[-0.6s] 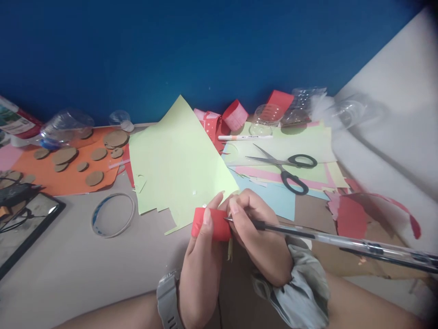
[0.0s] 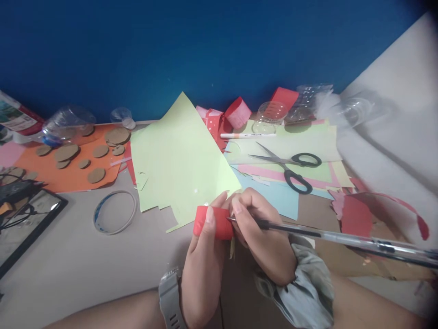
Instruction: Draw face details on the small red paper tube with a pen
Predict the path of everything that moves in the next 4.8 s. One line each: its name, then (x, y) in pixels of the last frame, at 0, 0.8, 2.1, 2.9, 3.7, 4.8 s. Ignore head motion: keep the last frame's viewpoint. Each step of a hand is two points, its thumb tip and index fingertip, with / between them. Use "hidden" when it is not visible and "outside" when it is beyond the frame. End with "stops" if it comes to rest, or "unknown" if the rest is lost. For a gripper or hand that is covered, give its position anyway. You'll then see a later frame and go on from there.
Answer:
clear pen with black grip: (333, 238) (331, 231) (332, 240) (329, 241) (326, 246) (324, 245)
left hand: (211, 204)/(223, 190) (212, 202)/(229, 190) (212, 205)/(224, 193) (212, 205)/(224, 192) (212, 204)/(225, 192) (205, 205)/(212, 189)
right hand: (230, 200)/(239, 220) (227, 198)/(239, 218) (229, 201)/(240, 222) (229, 203)/(240, 224) (229, 206)/(241, 226) (232, 205)/(241, 232)

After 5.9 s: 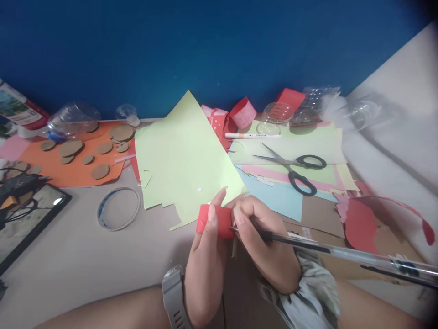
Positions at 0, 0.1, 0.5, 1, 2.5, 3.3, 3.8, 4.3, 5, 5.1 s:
clear pen with black grip: (334, 251) (333, 252) (334, 258) (330, 252) (321, 257) (315, 257) (314, 260) stops
left hand: (212, 204)/(218, 188) (212, 204)/(217, 189) (214, 203)/(226, 190) (214, 203)/(226, 190) (210, 199)/(227, 190) stops
right hand: (234, 207)/(245, 231) (235, 207)/(245, 231) (234, 206)/(244, 230) (233, 209)/(244, 232) (234, 212)/(247, 241) (229, 216)/(245, 241) (232, 214)/(244, 240) (228, 216)/(244, 242) stops

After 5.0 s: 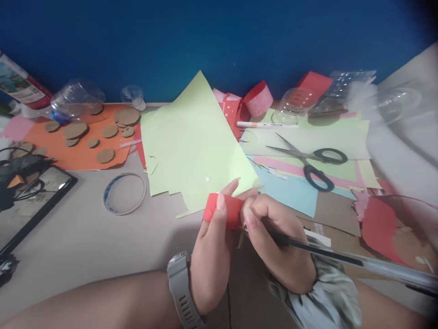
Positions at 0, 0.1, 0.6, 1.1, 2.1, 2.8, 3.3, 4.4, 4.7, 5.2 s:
clear pen with black grip: (339, 256) (339, 257) (337, 257) (337, 255) (373, 233) (388, 270) (371, 270) (363, 225) (329, 205) (350, 217)
right hand: (242, 207)/(257, 234) (241, 208)/(257, 235) (239, 209)/(258, 236) (236, 210)/(257, 237) (256, 178)/(260, 207) (244, 209)/(263, 235) (240, 210)/(258, 236) (247, 194)/(257, 222) (253, 183)/(258, 214) (250, 175)/(257, 202)

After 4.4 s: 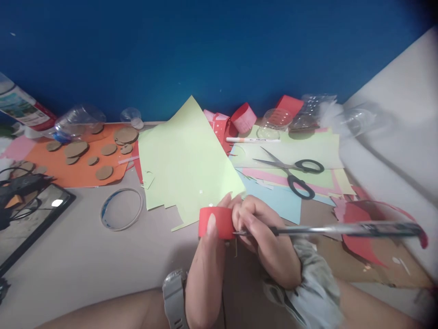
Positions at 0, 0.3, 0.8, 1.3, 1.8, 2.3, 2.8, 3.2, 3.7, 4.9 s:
clear pen with black grip: (328, 230) (302, 214) (320, 224) (321, 223) (321, 221) (321, 222) (326, 228) (333, 231) (332, 236) (336, 239)
right hand: (235, 206)/(245, 231) (239, 195)/(246, 224) (236, 188)/(245, 212) (233, 189)/(244, 213) (234, 189)/(243, 213) (234, 191)/(242, 216) (235, 191)/(242, 215) (238, 196)/(245, 220) (233, 194)/(244, 218) (231, 194)/(244, 218)

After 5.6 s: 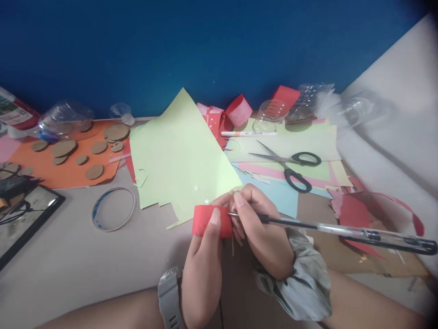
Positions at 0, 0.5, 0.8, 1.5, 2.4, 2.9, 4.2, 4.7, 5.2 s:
clear pen with black grip: (333, 230) (331, 226) (330, 232) (326, 234) (325, 233) (325, 228) (323, 231) (324, 239) (323, 240)
left hand: (217, 206)/(230, 196) (218, 205)/(229, 195) (218, 205)/(229, 194) (218, 203)/(231, 192) (217, 204)/(226, 191) (217, 203)/(228, 191) (217, 204)/(227, 191) stops
right hand: (228, 189)/(238, 214) (229, 190)/(237, 214) (227, 190)/(236, 214) (226, 192)/(237, 215) (227, 193)/(240, 217) (226, 193)/(241, 219) (227, 198)/(238, 222) stops

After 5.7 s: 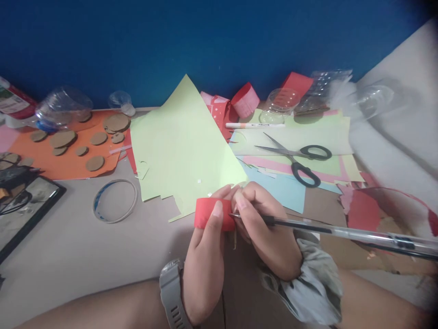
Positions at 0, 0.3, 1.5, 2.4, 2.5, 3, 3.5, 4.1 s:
clear pen with black grip: (334, 232) (333, 228) (335, 227) (335, 228) (335, 232) (334, 231) (332, 235) (346, 240)

